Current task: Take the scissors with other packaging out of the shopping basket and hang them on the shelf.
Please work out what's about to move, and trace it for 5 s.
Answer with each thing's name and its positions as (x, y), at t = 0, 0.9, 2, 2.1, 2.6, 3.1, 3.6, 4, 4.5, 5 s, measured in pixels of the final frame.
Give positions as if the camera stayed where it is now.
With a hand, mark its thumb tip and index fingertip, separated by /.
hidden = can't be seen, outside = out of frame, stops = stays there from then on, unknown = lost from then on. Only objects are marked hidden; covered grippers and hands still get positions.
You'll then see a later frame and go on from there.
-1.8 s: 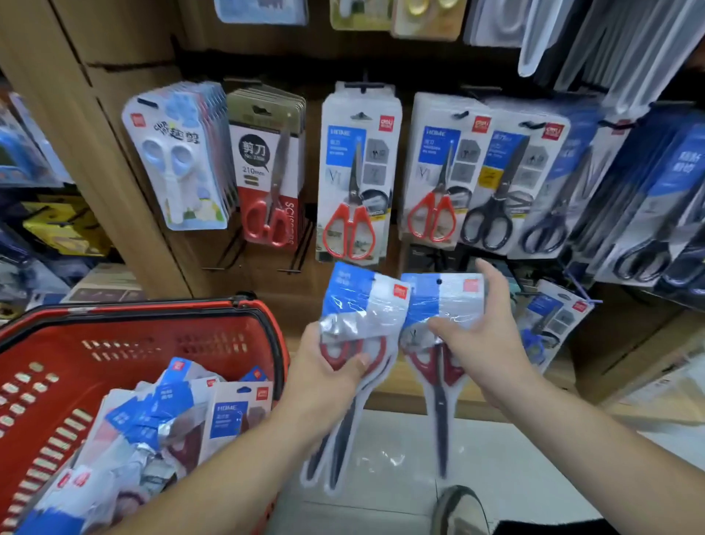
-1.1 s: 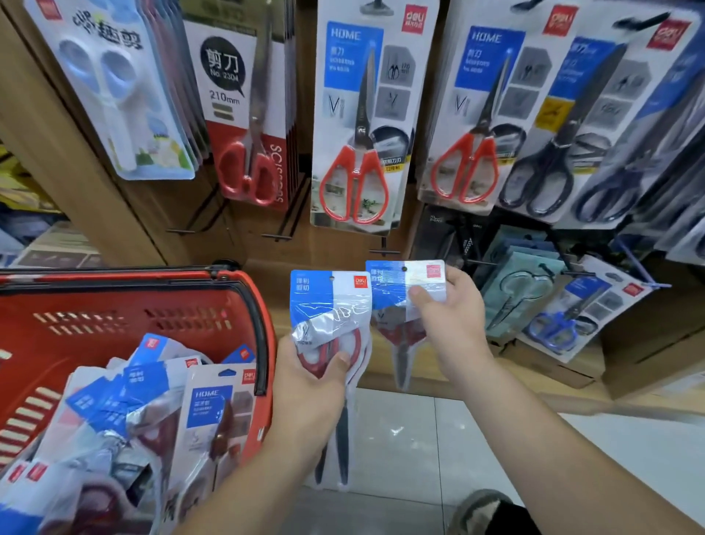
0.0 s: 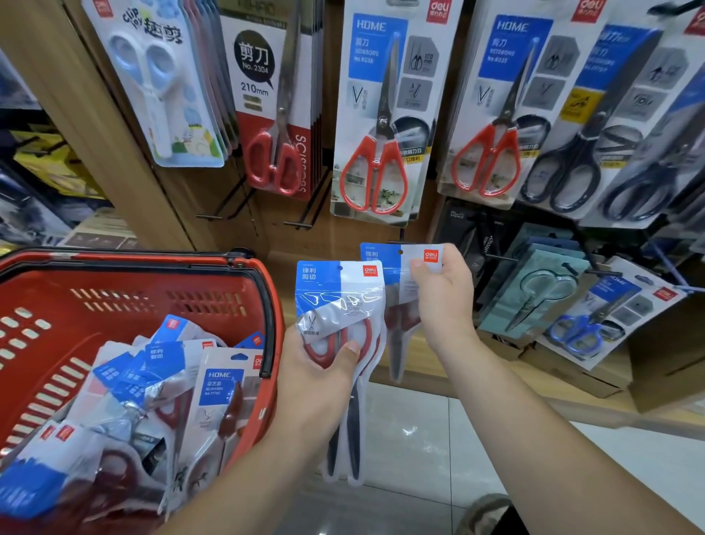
red-handled scissors in blue and white pouch: (402, 303) (399, 299) (400, 300) (398, 294) (398, 301) (397, 293) (395, 289) (397, 289) (399, 297) (394, 296)
red-handled scissors in blue and white pouch: (371, 351) (372, 345) (377, 340) (376, 340) (378, 342) (378, 338) (372, 332) (370, 335) stops
red-handled scissors in blue and white pouch: (338, 340) (337, 332) (340, 328) (339, 327) (341, 329) (342, 327) (338, 323) stops
left hand: (358, 336)/(333, 313) (356, 328)/(328, 301) (359, 325)/(331, 298) (359, 323)/(329, 296) (364, 321)/(332, 298) (363, 323)/(333, 296) (355, 323)/(327, 296) (355, 323)/(332, 300) (355, 322)/(329, 299) (355, 319)/(325, 296)
right hand: (419, 263)/(418, 266) (418, 261)/(420, 270) (414, 255)/(409, 257) (411, 251)/(407, 251) (406, 268)/(404, 242) (397, 262)/(392, 248) (406, 254)/(399, 243) (411, 256)/(408, 251) (418, 263)/(416, 259) (418, 261)/(414, 257)

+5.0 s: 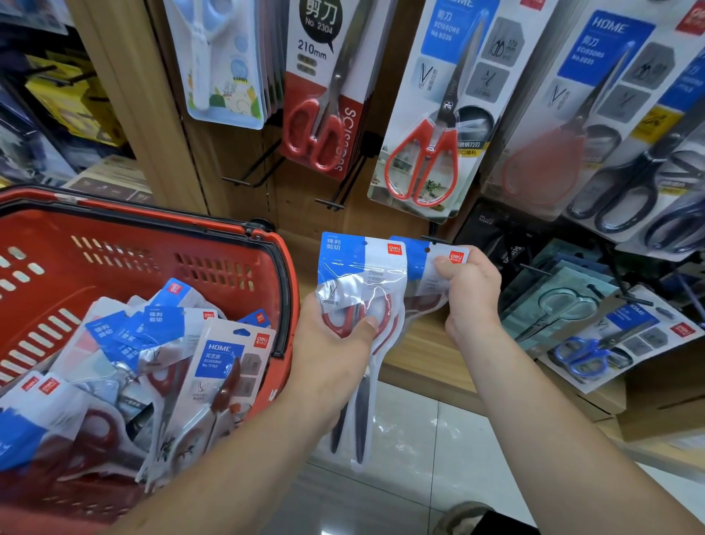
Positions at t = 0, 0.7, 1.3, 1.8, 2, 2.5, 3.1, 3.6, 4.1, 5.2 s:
red-handled scissors in blue and white pouch: (422, 293) (424, 284) (425, 287) (429, 259) (429, 224) stops
red-handled scissors in blue and white pouch: (388, 329) (382, 323) (383, 323) (395, 331) (406, 330) (422, 310) (434, 306) (420, 291) (424, 292) (445, 245)
red-handled scissors in blue and white pouch: (357, 313) (357, 311) (357, 310) (363, 318) (368, 316) (357, 313) (362, 313) (361, 307) (364, 307) (401, 312)
left hand: (378, 311)/(349, 282) (372, 311)/(347, 279) (376, 309)/(348, 279) (382, 318)/(365, 289) (385, 323)/(377, 294) (382, 309)/(365, 288) (373, 298)/(360, 279) (364, 297)/(353, 278) (369, 299)/(359, 281) (412, 301)/(411, 299)
right hand: (443, 262)/(441, 256) (438, 248)/(435, 245) (444, 249)/(436, 247) (435, 257)/(436, 274) (433, 264)/(405, 276) (447, 272)/(443, 273) (451, 273)/(446, 268) (432, 246)/(433, 248) (437, 250)/(434, 245) (440, 269)/(441, 266)

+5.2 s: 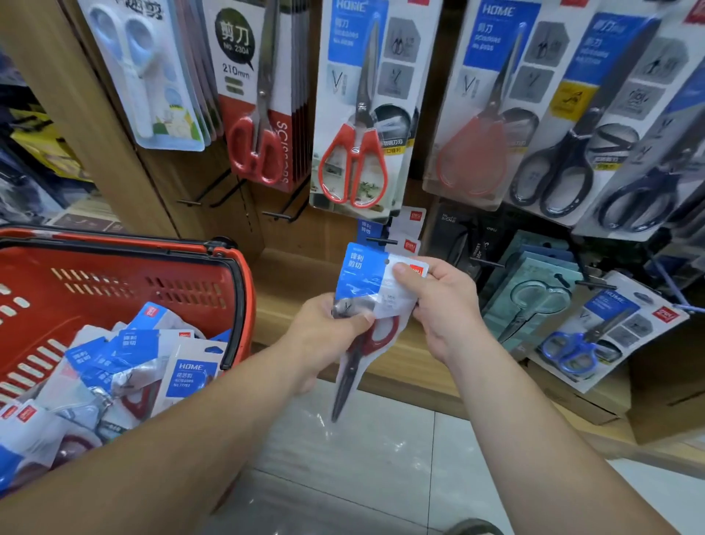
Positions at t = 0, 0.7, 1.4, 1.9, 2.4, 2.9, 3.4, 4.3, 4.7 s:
red-handled scissors in blue and white pouch: (369, 318) (381, 290) (377, 247) stops
scissors on white HOME card: (193, 377) (193, 377) (193, 377) (193, 377) (172, 418) (119, 413) (166, 443) (176, 429) (174, 406)
small black scissors in pouch with yellow sticker: hidden hidden hidden hidden hidden (176, 360) (185, 349) (108, 296) (140, 274)
left hand: (370, 304)/(370, 303) (373, 250)/(371, 242) (202, 300)/(211, 291) (128, 367)/(127, 362) (184, 371)/(184, 374) (127, 378)/(122, 368) (211, 358)/(199, 368) (194, 388)/(189, 365) (175, 371)/(164, 374)
right hand: (397, 270)/(397, 267) (400, 242)/(400, 242) (276, 286)/(287, 311) (162, 322)/(177, 325) (187, 294)/(192, 293) (181, 299)/(184, 301) (186, 293)/(186, 290) (171, 267)/(176, 240) (203, 232)/(210, 208)

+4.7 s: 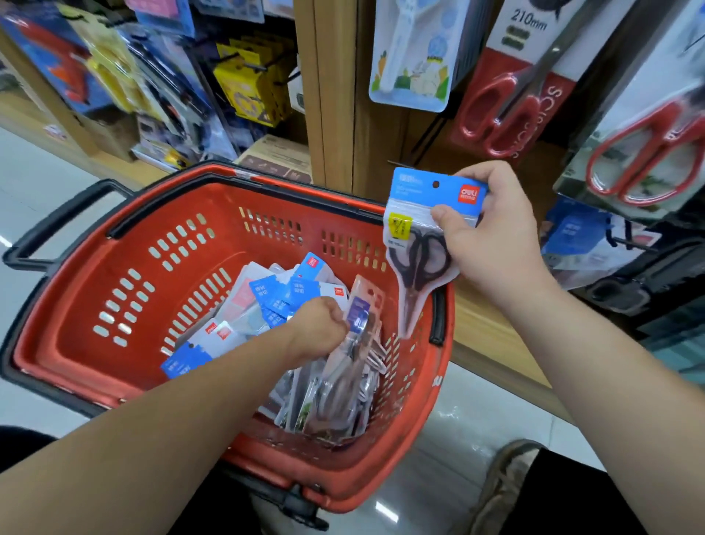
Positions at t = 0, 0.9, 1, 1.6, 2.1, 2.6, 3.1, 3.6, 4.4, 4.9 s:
scissors on white HOME card: (347, 359) (535, 328) (529, 335) (478, 247) (473, 250) (472, 255) (489, 215) (490, 222) stops
small black scissors in pouch with yellow sticker: (423, 248) (671, 295) (638, 315) (564, 291) (526, 296) (528, 295) (549, 290) (559, 284) (550, 282) (545, 272)
left hand: (342, 324)/(339, 327) (526, 270)/(534, 261) (546, 260)/(528, 273) (467, 209)/(473, 218) (475, 197)/(477, 203) (473, 191)/(478, 196) (466, 207)/(460, 182) (502, 248)/(511, 233) (555, 264)/(559, 250) (552, 238)/(553, 231)
right hand: (438, 204)/(459, 181) outside (688, 281)/outside (595, 273)/(610, 281) (565, 261)/(558, 270) (574, 252)/(565, 261) (609, 253)/(606, 249) (623, 245)/(623, 230) (622, 246)/(608, 241) (628, 240)/(636, 257)

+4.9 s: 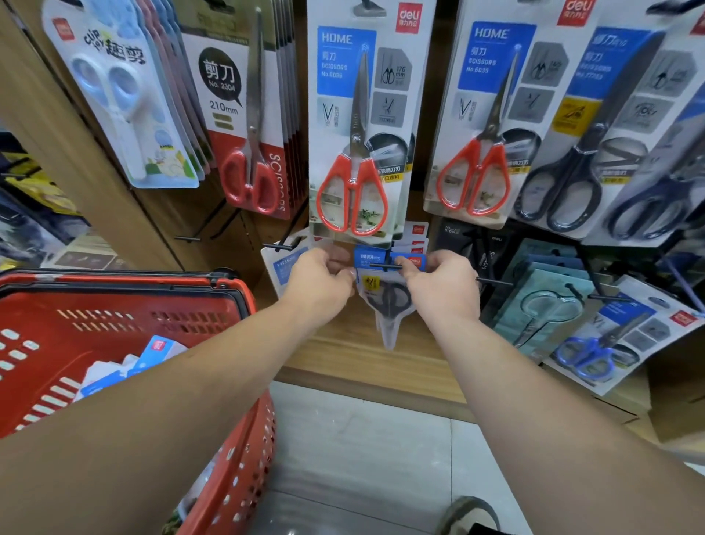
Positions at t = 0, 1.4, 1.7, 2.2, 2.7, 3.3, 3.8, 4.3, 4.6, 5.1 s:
small black scissors in pouch with yellow sticker: (389, 292) (426, 275) stops
large black scissors in pouch with yellow sticker: hidden (158, 347) (178, 343) (168, 363) (178, 362) (206, 318) (215, 304) (216, 306) (228, 298) (237, 327)
bunch of red-handled scissors in pouches: hidden (162, 423) (140, 426) (57, 402) (85, 389) (104, 321) (119, 294) (112, 300) (99, 293) (104, 310)
left hand: (349, 270)/(350, 263) (166, 399)/(152, 397) (149, 396)/(149, 389) (57, 355)/(48, 316) (43, 355)/(81, 334) (95, 318)/(79, 267) (111, 290)/(107, 252) (104, 298)/(102, 270) (93, 287)/(104, 261) (118, 306)/(26, 225)
right hand: (404, 257)/(418, 269) (166, 381)/(178, 392) (160, 376)/(170, 358) (101, 350)/(107, 325) (112, 323)/(127, 305) (148, 242)/(148, 238) (165, 250)/(177, 240) (174, 250)/(173, 229) (207, 252)/(212, 232) (189, 292)/(211, 259)

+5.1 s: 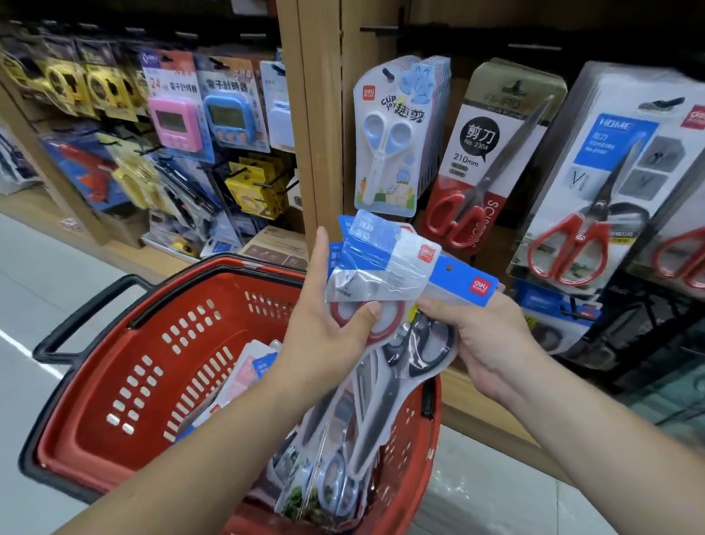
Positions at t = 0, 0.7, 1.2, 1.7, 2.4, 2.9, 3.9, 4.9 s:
large black scissors in pouch with yellow sticker: (424, 342) (440, 336) (518, 303) (646, 408) (552, 351) (554, 336) hidden hidden
bunch of red-handled scissors in pouches: (363, 309) (337, 303) (420, 292) (561, 403) (510, 401) (521, 397) (514, 397) (511, 387)
dark red scissors in blue and white pouch: hidden (364, 373) (449, 386) (612, 506) (544, 466) (556, 467) (562, 363) (562, 355)
left hand: (374, 308)/(323, 234) (342, 287)/(309, 228) (426, 269)/(368, 194) (565, 396)/(550, 319) (511, 395)/(482, 332) (526, 391)/(508, 332) (523, 386)/(511, 335) (527, 379)/(505, 329)
right hand: (418, 306)/(428, 281) (445, 292)/(452, 276) (547, 264)/(568, 244) (687, 358)/(684, 356) (568, 325)/(569, 313) (576, 317)/(592, 324) (573, 322)/(574, 321) (567, 318)/(568, 317)

